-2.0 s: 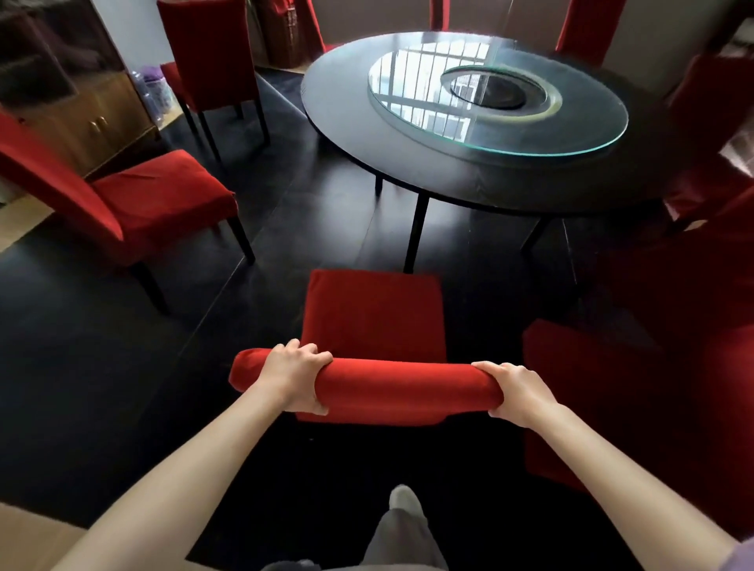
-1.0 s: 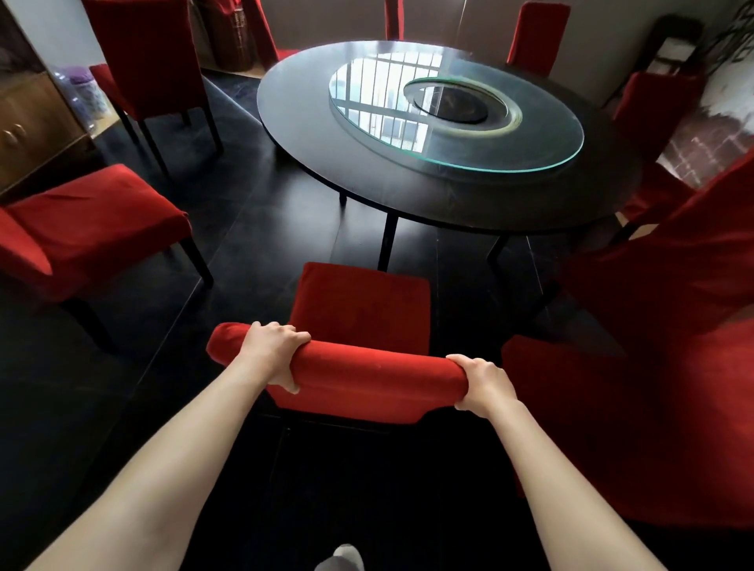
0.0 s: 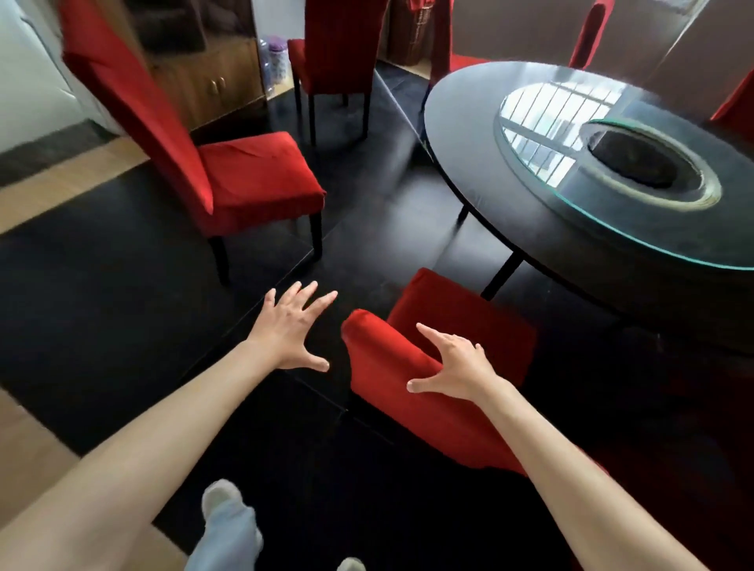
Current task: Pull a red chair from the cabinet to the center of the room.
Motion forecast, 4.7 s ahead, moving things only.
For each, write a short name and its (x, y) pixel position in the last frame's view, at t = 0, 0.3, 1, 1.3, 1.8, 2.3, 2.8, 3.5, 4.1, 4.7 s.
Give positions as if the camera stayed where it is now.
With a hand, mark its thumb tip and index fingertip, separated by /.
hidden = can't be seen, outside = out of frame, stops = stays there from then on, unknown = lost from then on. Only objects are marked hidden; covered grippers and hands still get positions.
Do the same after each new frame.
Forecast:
red fabric-covered chair: (222, 179) (222, 179) (222, 179) (222, 179) (222, 179) (222, 179) (239, 174) (226, 193) (252, 212) (309, 220)
left hand: (330, 366)/(333, 286) (202, 296)/(193, 222) (7, 181)/outside outside outside (41, 26)/outside (85, 31)/(110, 14) (58, 34)/(94, 29) (102, 47)/(137, 42) (183, 61)/(214, 56)
right hand: (406, 387)/(418, 321) (279, 317)/(295, 260) (92, 175)/(105, 129) (46, 92)/(62, 47) (29, 40)/outside (56, 49)/(94, 12) (86, 57)/(126, 63) (39, 59)/(72, 74) (76, 68)/(101, 80) (171, 88)/(203, 96)

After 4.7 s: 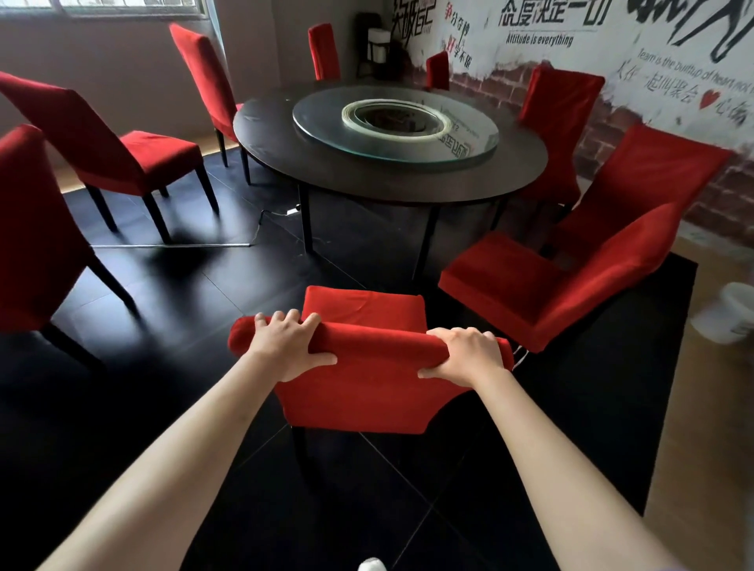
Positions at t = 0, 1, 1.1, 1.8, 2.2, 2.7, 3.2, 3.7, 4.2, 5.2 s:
red fabric-covered chair: (365, 359) (373, 309) (373, 312) (288, 290) stops
red fabric-covered chair: (32, 253) (32, 253) (32, 253) (32, 253) (32, 253) (32, 253) (32, 253) (12, 254) (16, 270) (69, 257)
left hand: (338, 355)/(317, 317) (362, 271)/(339, 247) (361, 272)/(339, 247) (55, 250)/outside outside outside outside outside outside (8, 186)/outside
right hand: (413, 371)/(426, 334) (420, 282)/(428, 260) (420, 283)/(427, 260) (161, 256)/(161, 202) (37, 237)/(39, 187) (32, 176)/(28, 141) (32, 157)/(11, 129) (10, 155)/outside (27, 164)/outside (54, 181)/(53, 171)

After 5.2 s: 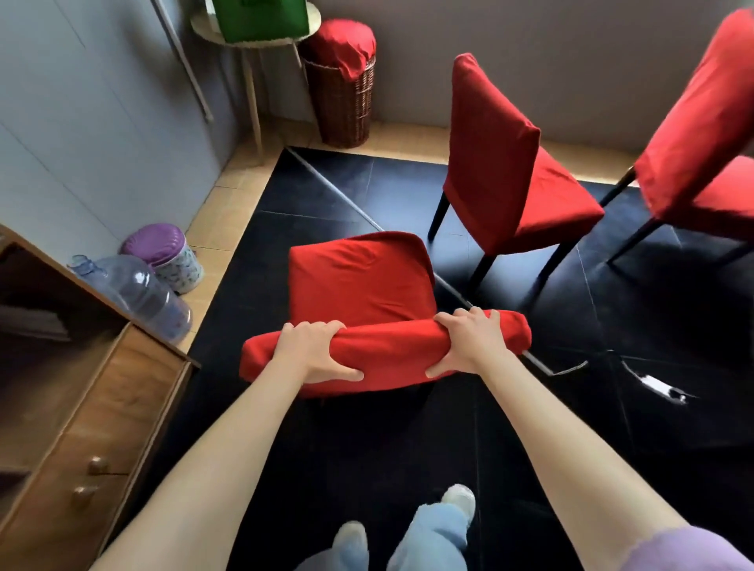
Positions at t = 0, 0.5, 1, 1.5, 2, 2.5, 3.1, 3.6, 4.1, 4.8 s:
red fabric-covered chair: (371, 327) (388, 356) (385, 385) (388, 412) (389, 440) (400, 439) (447, 416) (446, 419) (425, 447) (446, 457)
left hand: (365, 371)/(345, 328) (334, 436)/(338, 370) (278, 508)/(309, 424) (234, 494)/(292, 419) (213, 472)/(290, 413) (236, 461)/(313, 409) (323, 408)/(387, 371) (320, 398)/(389, 368) (287, 379)/(360, 369) (309, 389)/(383, 383)
right hand: (424, 377)/(433, 326) (394, 457)/(431, 401) (341, 549)/(402, 488) (282, 554)/(362, 522) (236, 541)/(320, 548) (261, 532)/(345, 535) (347, 470)/(424, 482) (338, 458)/(406, 482) (282, 440)/(343, 489) (306, 453)/(370, 500)

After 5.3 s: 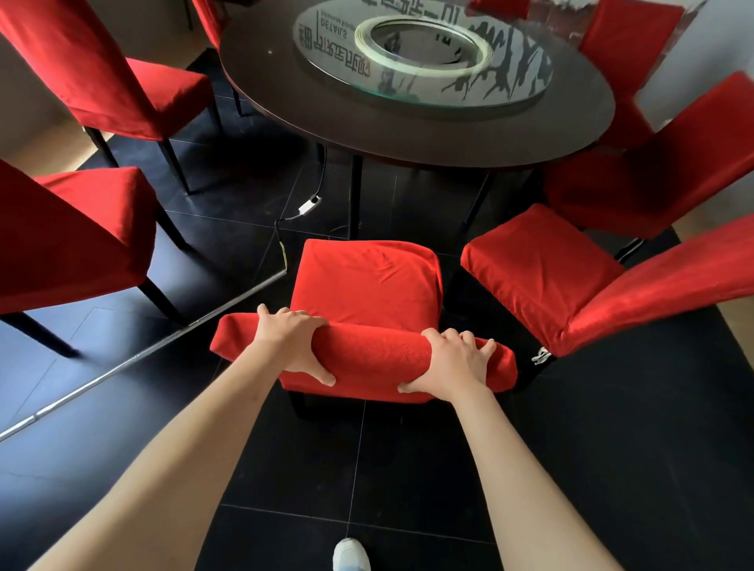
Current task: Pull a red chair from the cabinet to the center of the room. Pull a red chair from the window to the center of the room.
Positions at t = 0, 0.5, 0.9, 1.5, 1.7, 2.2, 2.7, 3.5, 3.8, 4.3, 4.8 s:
red fabric-covered chair: (365, 327) (372, 304) (372, 303) (357, 292) stops
red fabric-covered chair: (61, 241) (61, 241) (61, 241) (61, 241) (61, 241) (61, 241) (61, 241) (61, 241) (40, 238) (41, 239) (36, 248)
left hand: (337, 384)/(330, 323) (354, 333)/(344, 284) (353, 332)/(342, 283) (274, 305)/(242, 245) (163, 292)/(111, 230) outside outside outside outside outside outside
right hand: (393, 386)/(421, 333) (403, 335)/(426, 289) (404, 334)/(427, 288) (370, 324)/(391, 260) (294, 298)/(311, 230) outside/(11, 201) outside outside outside outside outside

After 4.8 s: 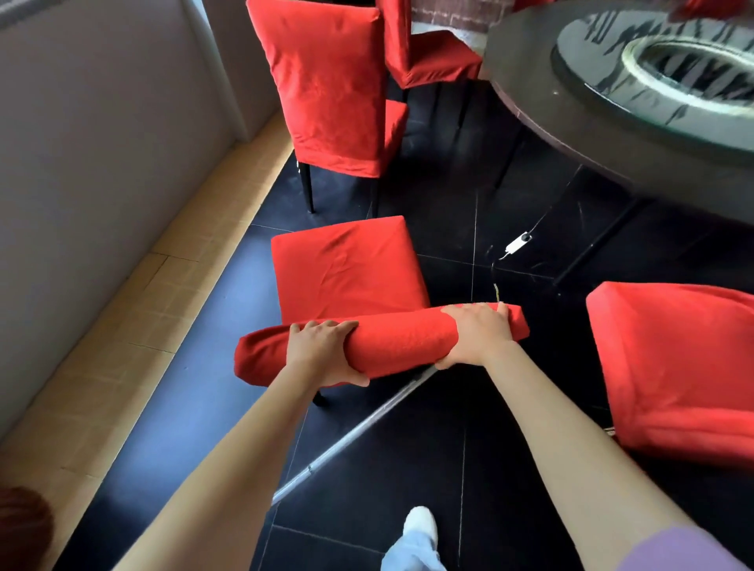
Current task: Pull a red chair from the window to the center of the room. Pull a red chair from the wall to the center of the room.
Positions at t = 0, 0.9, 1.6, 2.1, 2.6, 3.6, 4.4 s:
red fabric-covered chair: (363, 318) (381, 345) (378, 371) (389, 367) (425, 329) (460, 292) (463, 290)
left hand: (370, 384)/(359, 322) (311, 399)/(330, 332) (264, 432)/(309, 364) (278, 413)/(322, 351) (356, 350)/(385, 299) (435, 283)/(450, 242) (421, 282)/(439, 227)
right hand: (431, 369)/(438, 317) (369, 421)/(419, 373) (312, 475)/(382, 444) (331, 457)/(397, 420) (407, 381)/(459, 350) (481, 308)/(520, 282) (480, 307)/(519, 274)

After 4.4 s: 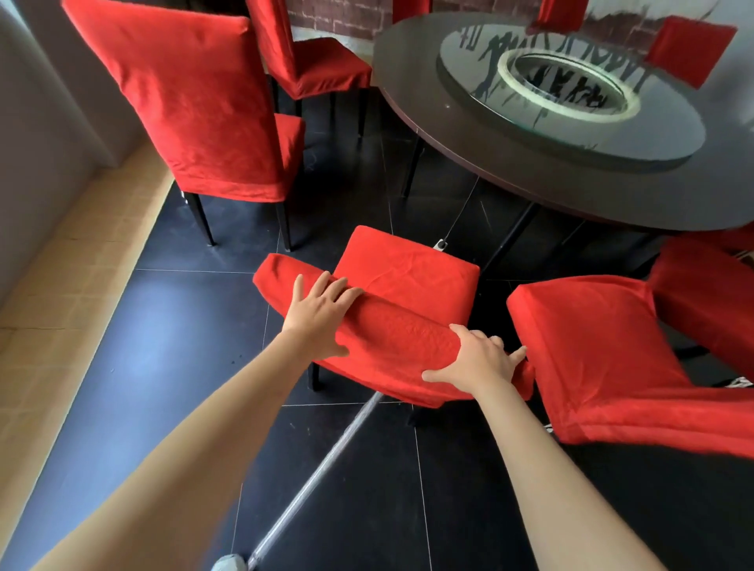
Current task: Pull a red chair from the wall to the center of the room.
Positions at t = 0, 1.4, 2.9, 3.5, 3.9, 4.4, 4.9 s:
red fabric-covered chair: (395, 320) (324, 259) stops
red fabric-covered chair: (214, 115) (214, 115) (218, 111) (212, 116) (199, 123) (200, 124) (214, 113)
left hand: (349, 351)/(359, 283) (89, 69)/outside (159, 35)/(163, 18) (137, 37)/(151, 31) (97, 45)/(127, 41) (97, 30)/(134, 25) (121, 18)/(158, 20)
right hand: (419, 371)/(452, 321) (162, 61)/(176, 7) (184, 43)/(219, 38) (160, 47)/(204, 53) (119, 57)/(175, 67) (110, 39)/(173, 59) (130, 24)/(192, 49)

